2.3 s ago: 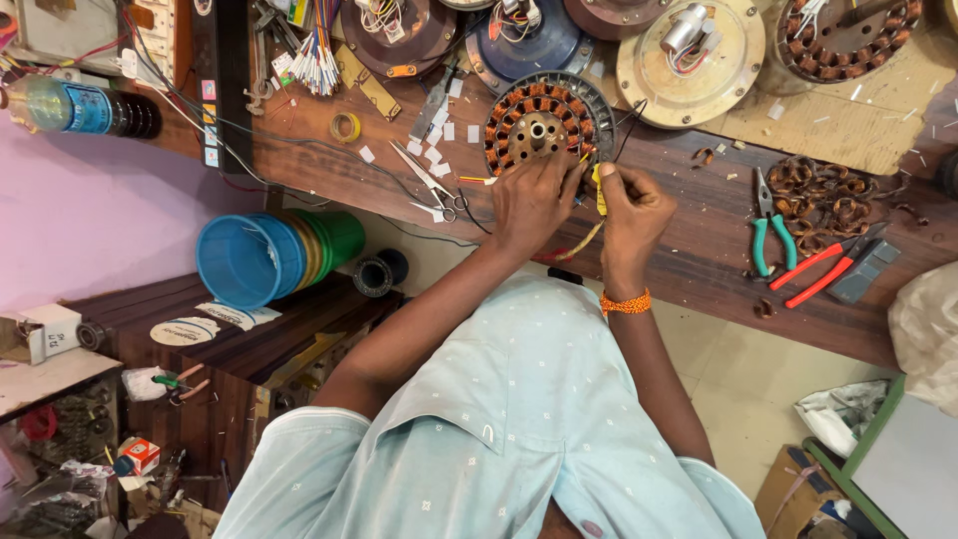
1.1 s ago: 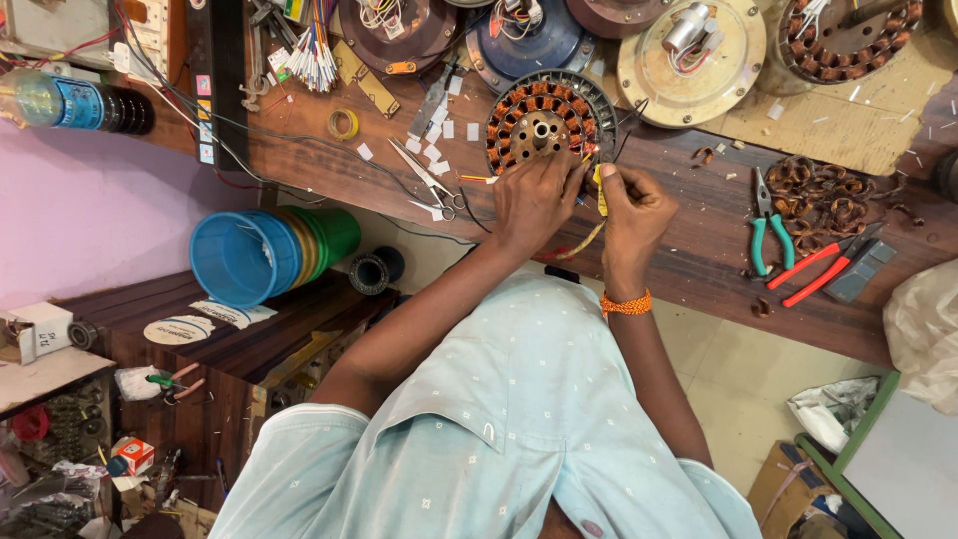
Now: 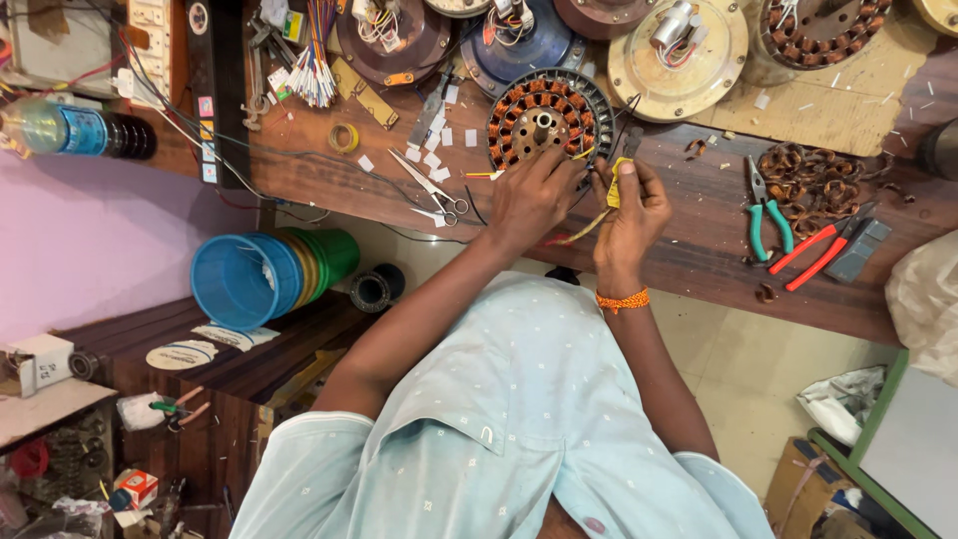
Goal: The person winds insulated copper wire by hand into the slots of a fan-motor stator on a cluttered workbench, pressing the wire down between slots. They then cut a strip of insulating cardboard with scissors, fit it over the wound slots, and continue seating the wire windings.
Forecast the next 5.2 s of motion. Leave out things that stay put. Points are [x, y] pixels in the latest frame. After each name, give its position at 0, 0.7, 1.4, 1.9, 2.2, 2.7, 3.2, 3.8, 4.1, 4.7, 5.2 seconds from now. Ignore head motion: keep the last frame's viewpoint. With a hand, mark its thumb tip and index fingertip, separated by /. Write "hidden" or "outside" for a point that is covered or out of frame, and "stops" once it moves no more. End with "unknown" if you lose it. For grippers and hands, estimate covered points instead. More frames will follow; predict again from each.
yellow-taped electrode with cable: [617, 183] [617, 179] [609, 194] [596, 189] stops
right hand: [628, 166]/[625, 162] [629, 164]/[625, 162] [621, 176]/[614, 182] [606, 166]/[601, 169] stops

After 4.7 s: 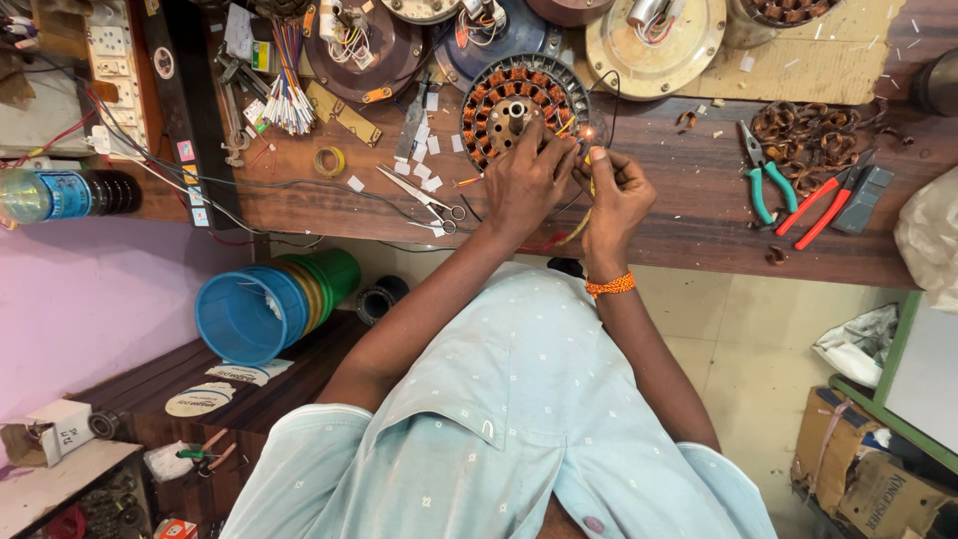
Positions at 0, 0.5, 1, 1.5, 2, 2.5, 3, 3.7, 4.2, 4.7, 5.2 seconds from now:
yellow-taped electrode with cable: [590, 175] [589, 175] [588, 175] [588, 177] [585, 178] [600, 192] [608, 199] [592, 180] stops
coloured lead wires with white sleeves: [481, 178] [481, 178] [481, 178] [482, 177] [483, 176] [484, 173] [506, 168] [503, 171] [503, 171] [508, 169] [500, 155]
left hand: [576, 152]/[565, 142] [574, 154]/[566, 141] [574, 154]/[567, 141] [577, 152]/[567, 141] [578, 150]/[565, 139] [579, 151]/[572, 137] [499, 191]/[497, 183] [423, 185]/[426, 183] [473, 199]/[450, 158] [468, 185]/[464, 176] [455, 155]/[451, 147]
right hand: [600, 151]/[593, 153] [600, 152]/[593, 154] [599, 152]/[594, 154] [601, 152]/[594, 154] [601, 153]/[596, 154] [618, 156]/[612, 160] [626, 167]/[627, 169] [655, 225]/[657, 218] [659, 230]/[659, 225] [690, 199]/[692, 196] [586, 102]/[587, 80]

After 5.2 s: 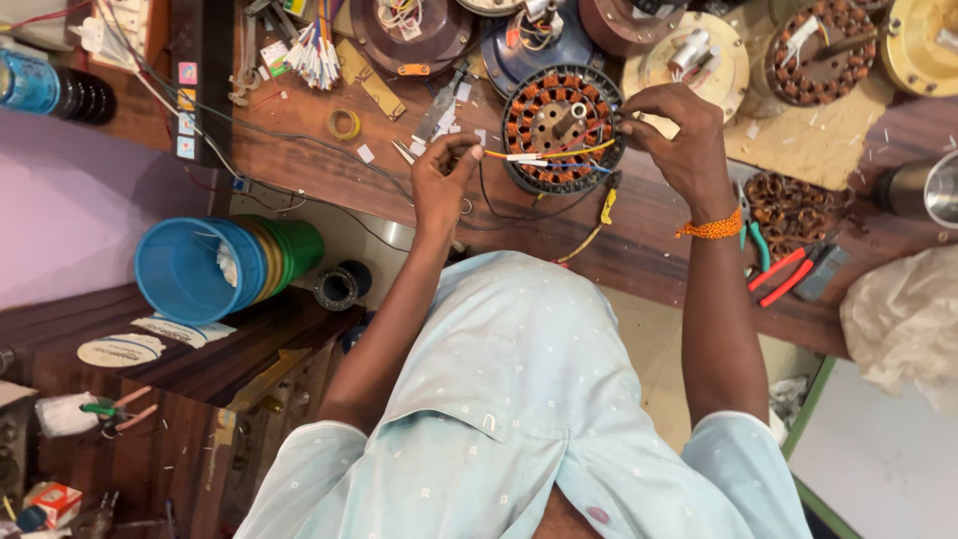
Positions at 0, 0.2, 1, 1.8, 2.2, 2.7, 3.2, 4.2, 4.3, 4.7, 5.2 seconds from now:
coloured lead wires with white sleeves: [525, 157] [525, 158] [525, 158] [537, 170] [512, 174] [509, 178] [504, 184] [510, 179] [507, 179] [522, 177] [544, 183]
left hand: [480, 148]/[477, 139] [481, 147]/[478, 140] [477, 141]/[472, 131] [488, 161]/[493, 154] [488, 178]/[494, 169] [491, 173]/[491, 167] [492, 181]/[494, 175] [489, 195]/[513, 193] [478, 178]/[490, 158] [502, 212]/[498, 203] [511, 195]/[494, 159]
right hand: [621, 126]/[629, 106] [615, 124]/[614, 106] [633, 111]/[636, 109] [670, 97]/[650, 104] [511, 180]/[511, 155] [512, 182]/[518, 174] [507, 185]/[510, 177] [519, 182]/[519, 176] [515, 179]/[519, 173] [519, 164]/[519, 156] [698, 66]/[678, 70]

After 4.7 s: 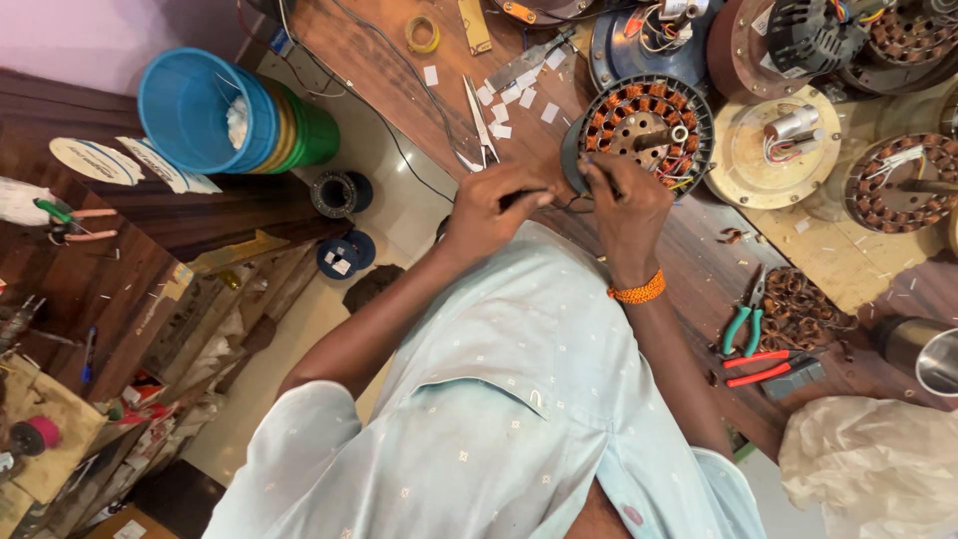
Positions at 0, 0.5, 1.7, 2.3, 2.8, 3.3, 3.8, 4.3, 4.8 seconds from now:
copper-wound fan stator: [642, 138] [642, 138] [642, 138] [636, 160] [653, 154] [653, 154] [648, 153] stops
coloured lead wires with white sleeves: [584, 174] [594, 186] [584, 142] [567, 158] [570, 147] [633, 184] [631, 188] [627, 184] [605, 184]
left hand: [547, 198]/[547, 187] [557, 183]/[555, 141] [594, 111]/[588, 98] [579, 130]/[563, 124] [574, 118]/[571, 115] [633, 168]/[640, 152] [631, 161]/[636, 156] [623, 159]/[628, 153] [587, 149]/[591, 152]
right hand: [584, 159]/[588, 151] [795, 143]/[772, 137] [678, 218]/[671, 211] [676, 156]/[688, 131] [734, 181]/[730, 167] [635, 183]/[649, 159] [654, 194]/[662, 187] [651, 202]/[666, 191] [630, 214]/[643, 202]

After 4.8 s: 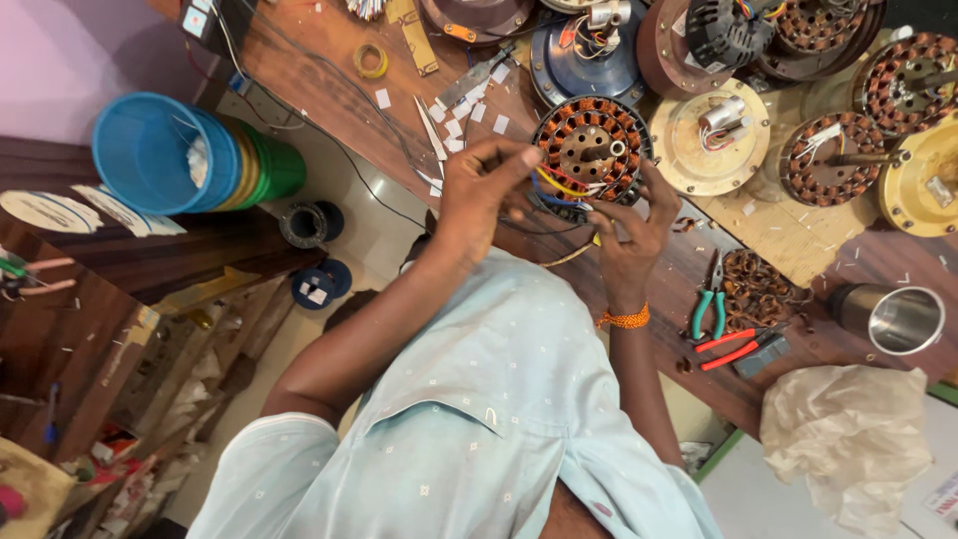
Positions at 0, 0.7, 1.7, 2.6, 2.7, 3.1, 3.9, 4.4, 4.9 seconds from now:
coloured lead wires with white sleeves: [554, 184] [584, 177] [568, 195] [567, 193] [568, 193] [565, 196] [563, 199] [570, 199] [575, 187]
left hand: [532, 153]/[537, 156] [589, 187]/[592, 173] [568, 184]/[578, 167] [554, 188]/[563, 171] [553, 188]/[560, 174] [569, 187]/[570, 169] [563, 193]/[566, 180] [566, 195]/[578, 180] [566, 210]/[572, 192]
right hand: [584, 211]/[594, 199] [598, 188]/[600, 173] [581, 187]/[588, 179] [587, 185]/[592, 175] [587, 185]/[592, 174] [587, 185]/[591, 175] [578, 191]/[583, 179] [615, 193]/[615, 187] [607, 202]/[609, 194]

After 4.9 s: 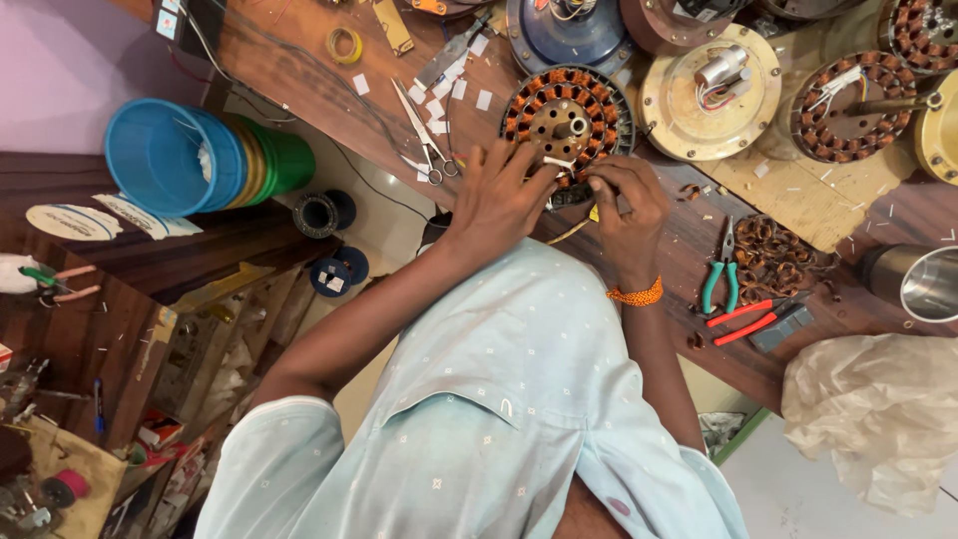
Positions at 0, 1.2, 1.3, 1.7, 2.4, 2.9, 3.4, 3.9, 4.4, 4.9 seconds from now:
coloured lead wires with white sleeves: [557, 163] [552, 166] [551, 170] [539, 183] [538, 176] [551, 168] [550, 171] [549, 157] [518, 168] [520, 168]
left hand: [550, 188]/[553, 169] [544, 173]/[549, 157] [538, 172]/[549, 156] [539, 170]/[538, 159] [527, 181]/[524, 171] [538, 179]/[537, 167] [538, 192]/[550, 152] [527, 182]/[528, 165] [524, 186]/[520, 164] [510, 191]/[512, 172]
right hand: [593, 176]/[594, 168] [560, 177]/[565, 165] [560, 175]/[566, 163] [549, 176]/[557, 160] [546, 171]/[556, 164] [581, 170]/[572, 155] [552, 184]/[553, 171] [545, 184]/[549, 172] [535, 179]/[544, 172] [536, 182]/[542, 180]

